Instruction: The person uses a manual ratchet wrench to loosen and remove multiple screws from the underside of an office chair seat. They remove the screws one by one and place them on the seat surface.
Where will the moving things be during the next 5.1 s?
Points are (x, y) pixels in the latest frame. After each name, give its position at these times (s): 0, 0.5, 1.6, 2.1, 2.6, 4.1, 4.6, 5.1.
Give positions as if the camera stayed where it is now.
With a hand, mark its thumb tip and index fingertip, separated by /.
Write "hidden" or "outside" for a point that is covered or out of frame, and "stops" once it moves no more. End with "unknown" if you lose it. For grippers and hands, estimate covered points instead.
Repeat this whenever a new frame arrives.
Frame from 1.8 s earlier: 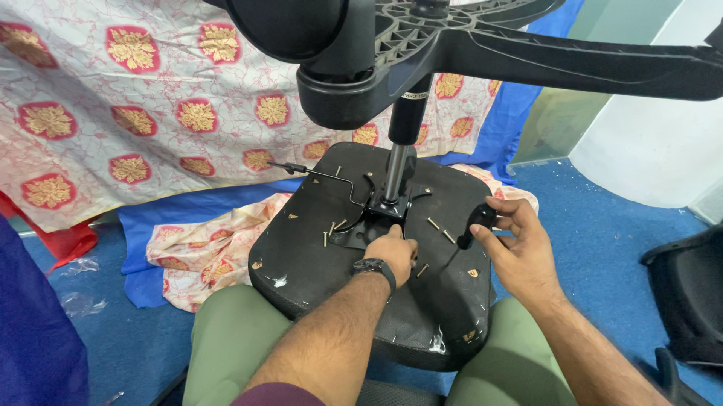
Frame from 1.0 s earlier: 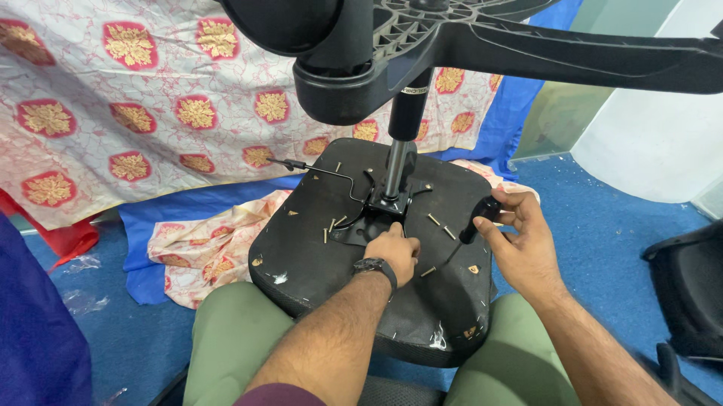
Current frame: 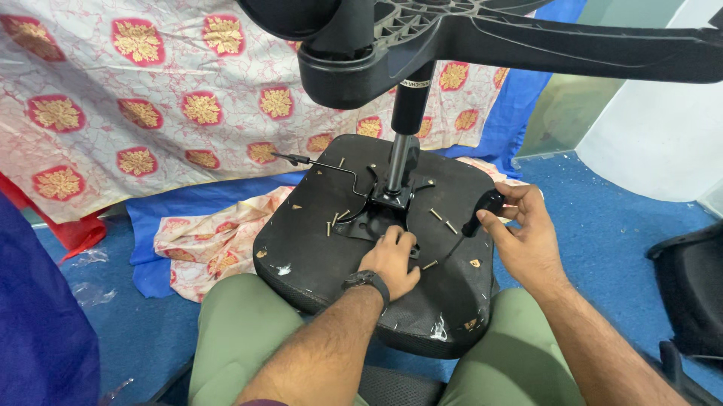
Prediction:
black-handled screwdriver: (478, 218) (478, 219) (492, 221) (495, 215) (505, 213) (482, 209) (484, 195) (489, 190)
left hand: (414, 270)/(412, 245) (418, 273)/(423, 246) (436, 304)/(413, 259) (437, 279)/(413, 246) (404, 268)/(382, 244) (437, 247)/(440, 221) (488, 209)/(497, 168) (485, 207)/(487, 188)
right hand: (482, 216)/(500, 192) (483, 217)/(502, 193) (498, 215)/(516, 191) (499, 214)/(520, 186) (509, 210)/(534, 182) (484, 203)/(505, 187) (491, 203)/(498, 186) (483, 190)/(503, 181)

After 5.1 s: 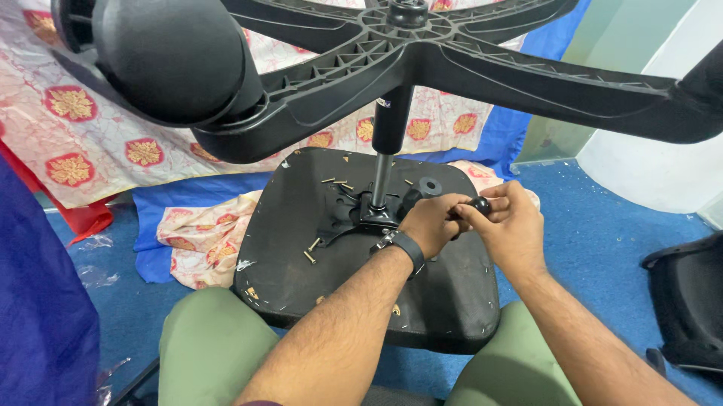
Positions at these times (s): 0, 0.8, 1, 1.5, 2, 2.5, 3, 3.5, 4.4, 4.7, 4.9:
black-handled screwdriver: (471, 209) (466, 217) (465, 216) (464, 215) (471, 219) (474, 217) (475, 218) (473, 221) (477, 222) (486, 239) (486, 230)
left hand: (467, 225)/(471, 206) (469, 242)/(455, 220) (468, 236)/(472, 205) (468, 235)/(476, 204) (478, 237)/(480, 206) (475, 237)/(484, 209) (469, 238)/(463, 217) (471, 241)/(471, 211) (467, 239)/(483, 214) (464, 233)/(479, 218) (474, 245)/(485, 222)
right hand: (465, 209)/(486, 201) (461, 224)/(470, 200) (467, 218)/(479, 203) (471, 219)/(484, 197) (478, 223)/(497, 203) (479, 223)/(490, 207) (474, 226)/(488, 208) (472, 224)/(485, 210) (481, 228)/(498, 209) (480, 233)/(493, 218) (480, 234)/(501, 217)

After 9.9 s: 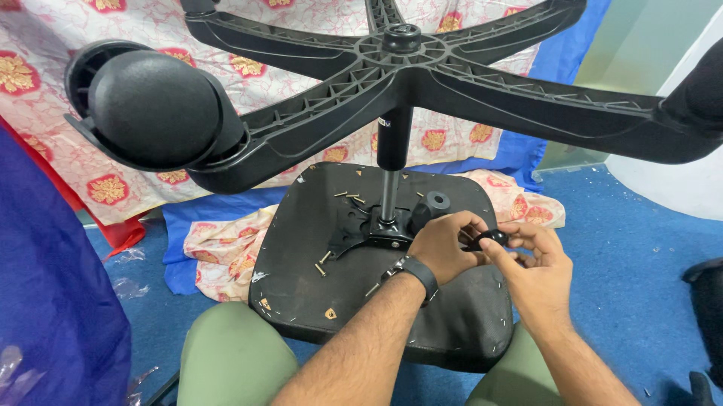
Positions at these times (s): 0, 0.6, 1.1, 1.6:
left hand: (491, 257)/(483, 233) (494, 254)/(492, 228) (495, 252)/(496, 226) (494, 254)/(483, 224)
right hand: (486, 247)/(500, 232) (492, 242)/(508, 223) (497, 238)/(512, 221) (495, 240)/(506, 222)

